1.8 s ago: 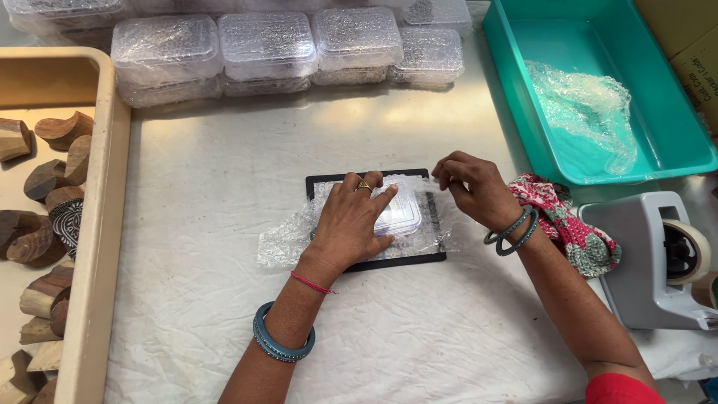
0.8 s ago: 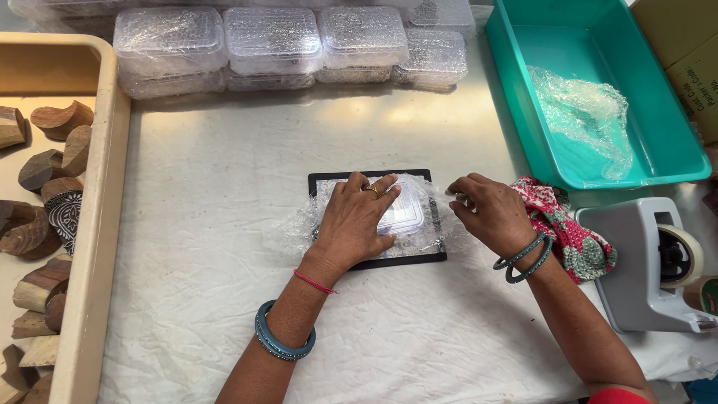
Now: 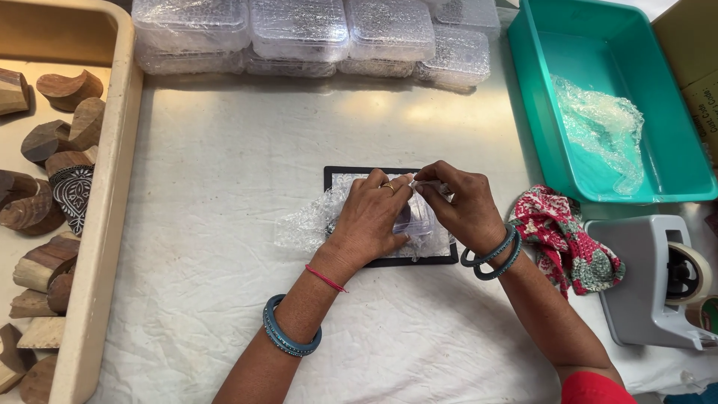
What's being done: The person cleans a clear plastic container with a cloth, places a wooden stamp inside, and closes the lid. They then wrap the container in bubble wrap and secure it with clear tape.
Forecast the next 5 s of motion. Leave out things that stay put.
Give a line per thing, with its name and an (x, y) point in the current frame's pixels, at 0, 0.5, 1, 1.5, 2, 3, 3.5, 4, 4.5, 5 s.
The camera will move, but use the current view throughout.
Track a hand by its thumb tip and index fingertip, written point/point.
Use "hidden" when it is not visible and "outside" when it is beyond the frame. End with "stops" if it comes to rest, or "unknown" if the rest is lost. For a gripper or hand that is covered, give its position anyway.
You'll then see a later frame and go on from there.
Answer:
left hand: (403, 242)/(407, 192) (407, 238)/(416, 155) (407, 241)/(404, 197) (409, 238)/(405, 195) (407, 236)/(402, 196) (406, 234)/(402, 196) (406, 234)/(402, 195) (415, 227)/(404, 196) (408, 190)/(397, 192) (407, 197)/(400, 189)
right hand: (419, 188)/(420, 179) (406, 187)/(416, 182) (443, 210)/(438, 193) (430, 253)/(461, 200) (471, 228)/(489, 193) (439, 232)/(426, 218) (429, 228)/(435, 221) (421, 217)/(424, 211) (415, 216)/(424, 206) (425, 203)/(443, 162)

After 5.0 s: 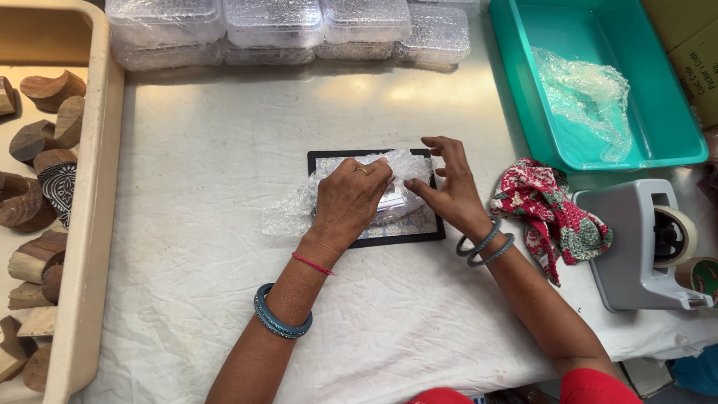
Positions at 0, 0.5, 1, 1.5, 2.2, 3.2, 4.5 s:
left hand: (391, 179)/(384, 171) (392, 184)/(387, 170) (382, 177)/(384, 162) (394, 186)/(386, 162) (381, 188)/(395, 144) (367, 196)/(370, 191) (369, 189)/(376, 162)
right hand: (411, 184)/(427, 143) (421, 192)/(424, 175) (437, 194)/(438, 171) (397, 198)/(396, 154) (416, 192)/(416, 180) (401, 204)/(402, 175) (389, 210)/(392, 201)

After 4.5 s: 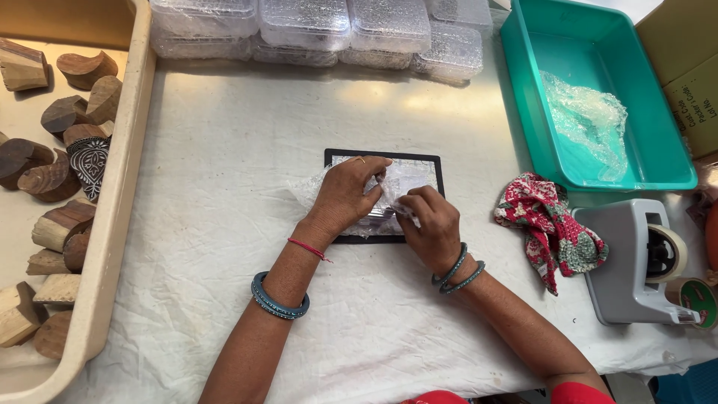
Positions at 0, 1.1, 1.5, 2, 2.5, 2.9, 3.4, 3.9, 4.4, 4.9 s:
left hand: (380, 189)/(389, 164) (391, 205)/(381, 187) (385, 202)/(384, 197) (386, 203)/(385, 196) (386, 204)/(384, 198) (378, 203)/(382, 199) (388, 208)/(384, 205) (391, 209)/(388, 206) stops
right hand: (398, 209)/(402, 200) (389, 210)/(389, 174) (414, 219)/(415, 205) (388, 232)/(386, 222) (394, 222)/(396, 218) (386, 210)/(391, 201) (391, 203)/(397, 177) (406, 254)/(406, 213) (406, 194)/(403, 175) (397, 181)/(402, 180)

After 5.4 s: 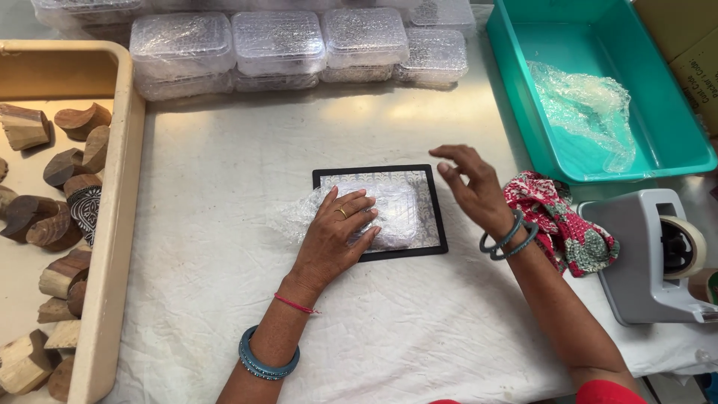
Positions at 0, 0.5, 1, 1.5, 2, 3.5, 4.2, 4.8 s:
bubble wrap sheet: (365, 215) (369, 215) (356, 213) (347, 213) (345, 211) (356, 215) (360, 216) (351, 219)
clear plastic container with lid: (376, 217) (380, 215) (367, 214) (363, 212) (363, 209) (366, 213) stops
left hand: (378, 231)/(377, 218) (379, 231)/(377, 217) (377, 226)/(372, 211) (268, 191)/(270, 181) (293, 208)/(292, 226) (378, 247)/(379, 232) (352, 226)/(354, 208) (307, 262)/(266, 223)
right hand: (441, 161)/(436, 152) (410, 187)/(404, 166) (380, 230)/(368, 196) (379, 223)/(364, 202) (381, 222)/(365, 202) (377, 231)/(359, 205) (388, 230)/(356, 209) (385, 228)/(356, 213)

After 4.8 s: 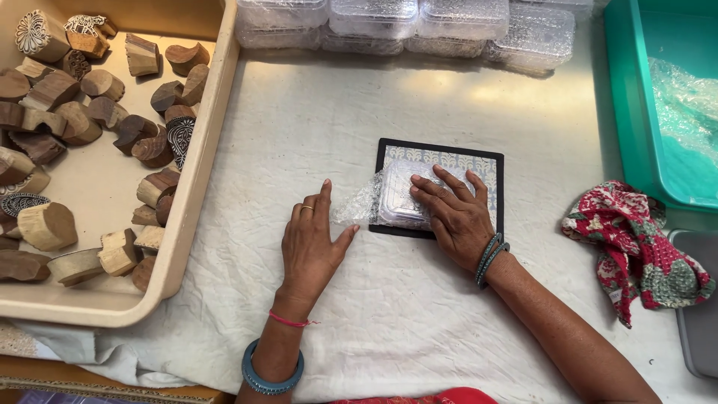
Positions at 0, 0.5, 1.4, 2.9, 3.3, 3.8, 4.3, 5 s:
bubble wrap sheet: (406, 195) (418, 196) (417, 196) (422, 201) (426, 200) (420, 199) stops
left hand: (355, 227)/(326, 182) (406, 201)/(412, 191) (371, 229)/(377, 201) (408, 220)/(421, 198) (416, 222)/(429, 201) (419, 200)/(421, 172) (425, 196)/(424, 183) (425, 198)/(417, 177)
right hand: (438, 212)/(412, 190) (440, 215)/(416, 194) (431, 212)/(426, 209) (440, 214)/(427, 211) (432, 207)/(442, 181) (434, 208)/(429, 199) (429, 206)/(434, 171) (434, 190)/(440, 187)

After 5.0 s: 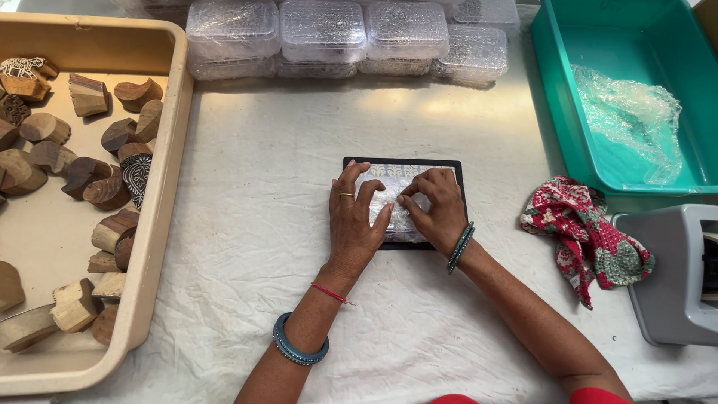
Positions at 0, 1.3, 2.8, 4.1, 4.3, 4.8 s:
left hand: (392, 207)/(382, 187) (390, 255)/(395, 207) (390, 235)/(394, 211) (390, 230)/(393, 213) (390, 231)/(392, 216) (380, 228)/(384, 214)
right hand: (400, 198)/(405, 195) (411, 241)/(402, 214) (411, 231)/(404, 210) (405, 208)/(404, 174) (407, 215)/(401, 187) (657, 283)/(663, 270)

